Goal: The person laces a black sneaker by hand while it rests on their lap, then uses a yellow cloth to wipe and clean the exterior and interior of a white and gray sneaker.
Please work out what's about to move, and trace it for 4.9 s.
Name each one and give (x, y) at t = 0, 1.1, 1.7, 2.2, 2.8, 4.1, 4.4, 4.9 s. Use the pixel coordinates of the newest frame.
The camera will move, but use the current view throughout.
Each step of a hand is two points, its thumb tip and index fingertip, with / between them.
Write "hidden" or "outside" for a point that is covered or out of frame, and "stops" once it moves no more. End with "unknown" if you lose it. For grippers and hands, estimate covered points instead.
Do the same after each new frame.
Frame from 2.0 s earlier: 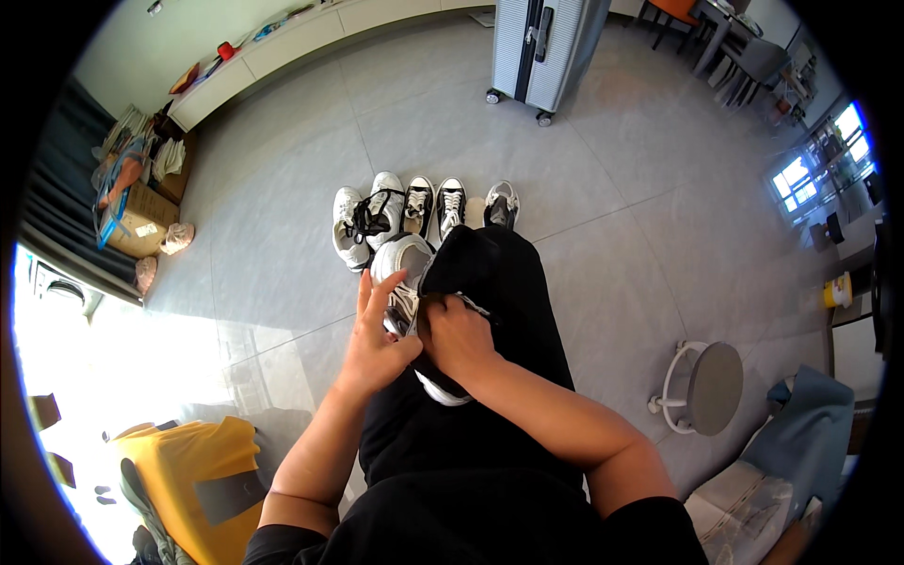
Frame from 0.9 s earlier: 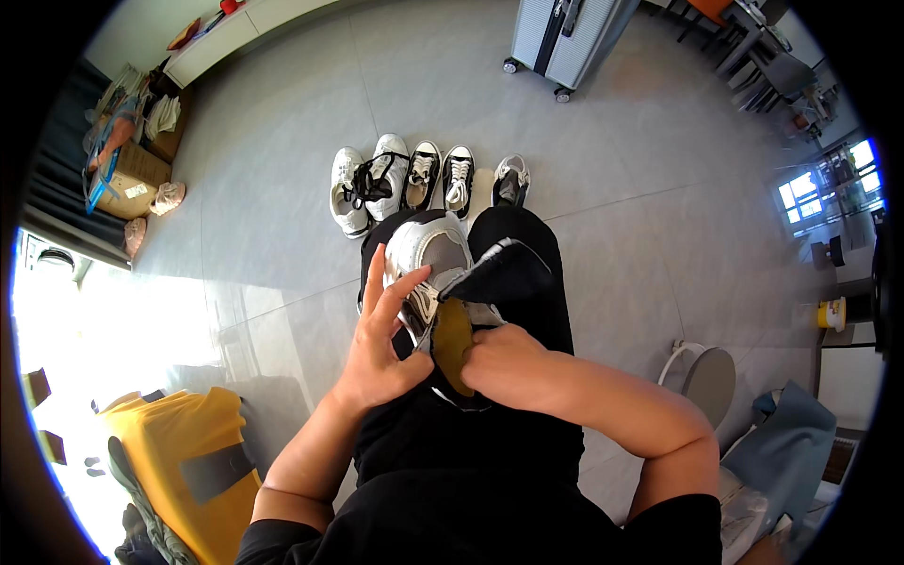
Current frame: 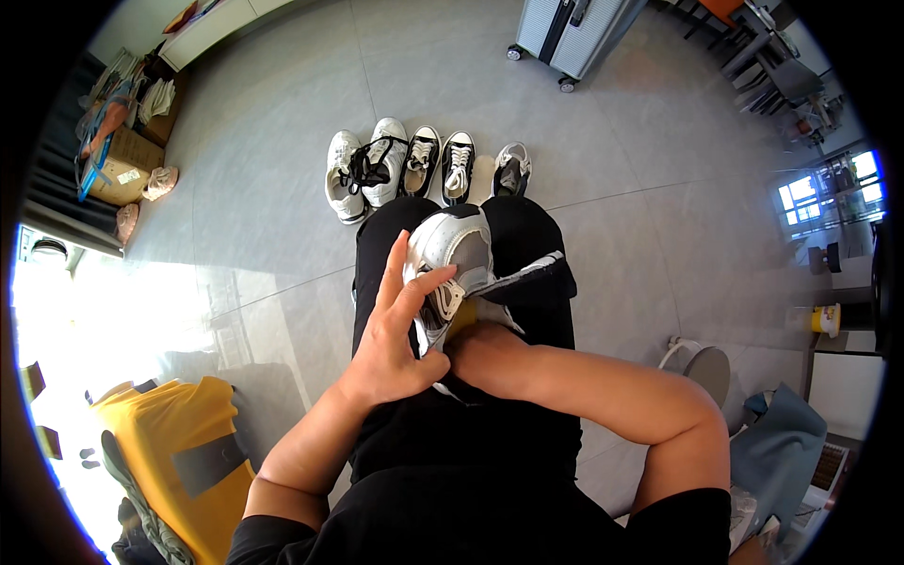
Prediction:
yellow insole: (463, 318) (461, 371) (462, 314) (460, 334) (457, 358) hidden hidden (460, 360)
left hand: (422, 348)/(450, 273) (423, 340)/(434, 259) (429, 342)/(449, 263) (426, 336)/(442, 257) (426, 332)/(439, 252) (428, 331)/(415, 241) (428, 330)/(414, 243) (437, 326)/(415, 243)
right hand: (459, 364)/(457, 364) (442, 301)/(447, 305) (468, 367)/(468, 368) (453, 341)/(445, 301) (427, 308)/(422, 284) (443, 288)/(443, 292) (448, 301)/(446, 295) (435, 286)/(443, 280)

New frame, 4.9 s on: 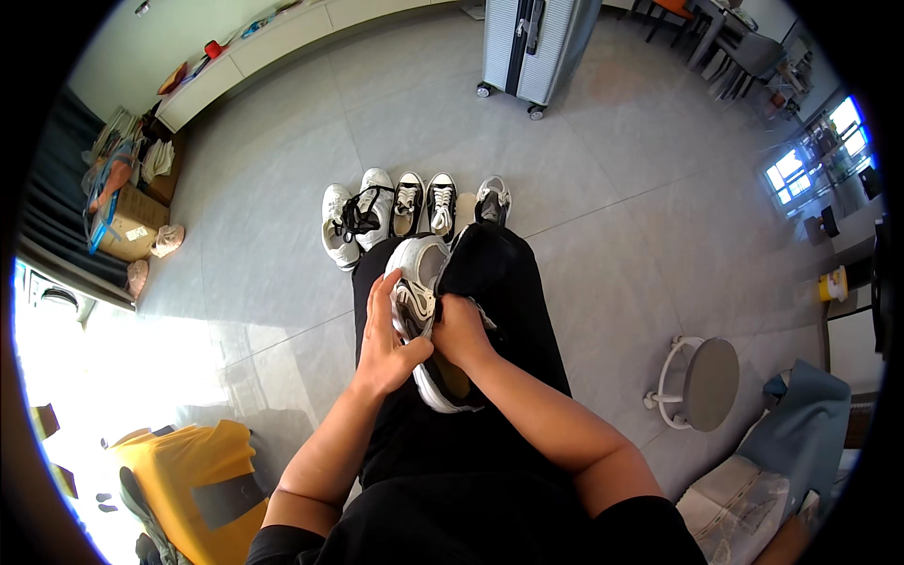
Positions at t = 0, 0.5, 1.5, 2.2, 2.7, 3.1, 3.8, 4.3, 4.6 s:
left hand: (422, 343)/(398, 274) (423, 341)/(400, 273) (426, 344)/(402, 272) (421, 346)/(399, 272) (415, 341)/(397, 269) (418, 342)/(400, 271) (422, 343)/(400, 269) (418, 344)/(396, 269) (387, 331)/(380, 263)
right hand: (421, 311)/(429, 305) (423, 311)/(429, 299) (422, 309)/(427, 305) (433, 339)/(410, 310) (425, 337)/(416, 303) (435, 352)/(422, 316) (435, 353)/(407, 311) (437, 351)/(404, 303) (424, 346)/(405, 324)

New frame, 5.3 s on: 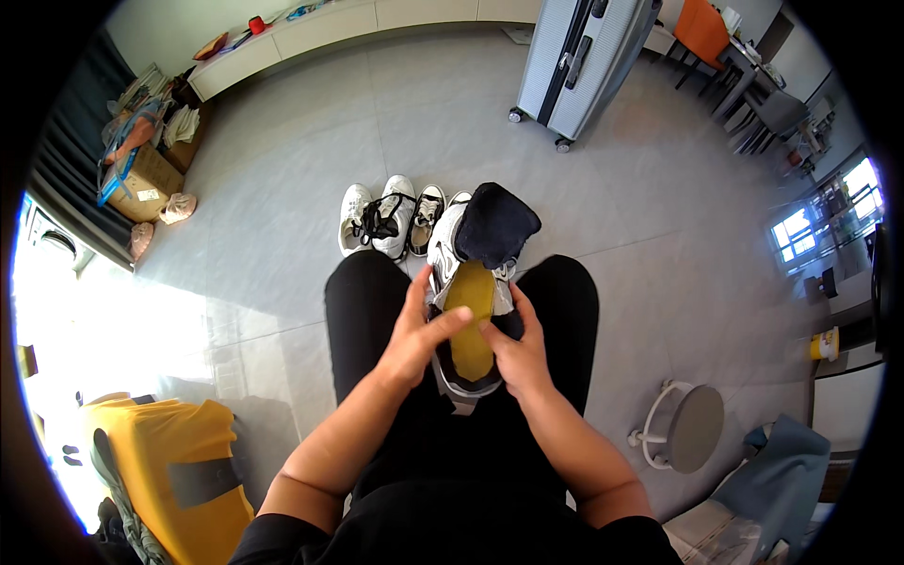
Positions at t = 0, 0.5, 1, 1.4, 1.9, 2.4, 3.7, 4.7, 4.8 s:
white and gray sneaker: (466, 299) (457, 304) (470, 300) (465, 324) (459, 296) (465, 325) (467, 319) stops
yellow insole: (470, 322) (458, 315) (470, 326) (460, 366) (458, 365) (455, 362) (463, 357) (459, 390) (458, 391)
left hand: (459, 313)/(431, 266) (458, 326)/(429, 284) (455, 313)/(446, 282) (441, 317)/(450, 306) (451, 322)/(442, 285) (459, 337)/(439, 278) (466, 238)/(460, 258) (460, 342)/(468, 298) (458, 346)/(467, 298)
right hand: (480, 321)/(502, 282) (458, 317)/(482, 288) (477, 289)/(480, 265) (490, 340)/(480, 330) (471, 321)/(468, 276) (512, 292)/(499, 268) (510, 265)/(496, 276) (480, 352)/(475, 325) (477, 360)/(472, 331)

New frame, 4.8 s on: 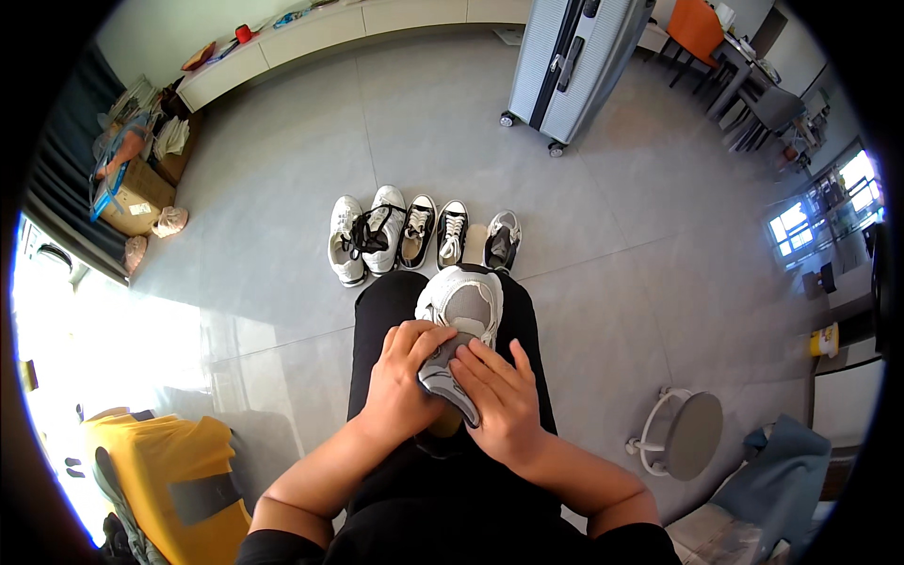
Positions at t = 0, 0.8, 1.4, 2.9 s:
white and gray sneaker: (456, 345) (461, 343) (462, 348) (430, 321)
left hand: (446, 374)/(453, 328) (428, 377)/(449, 360) (439, 392)/(452, 366) (443, 372)/(452, 363)
right hand: (465, 389)/(459, 362) (453, 396)/(452, 362) (466, 395)/(472, 360) (482, 276)/(478, 283)

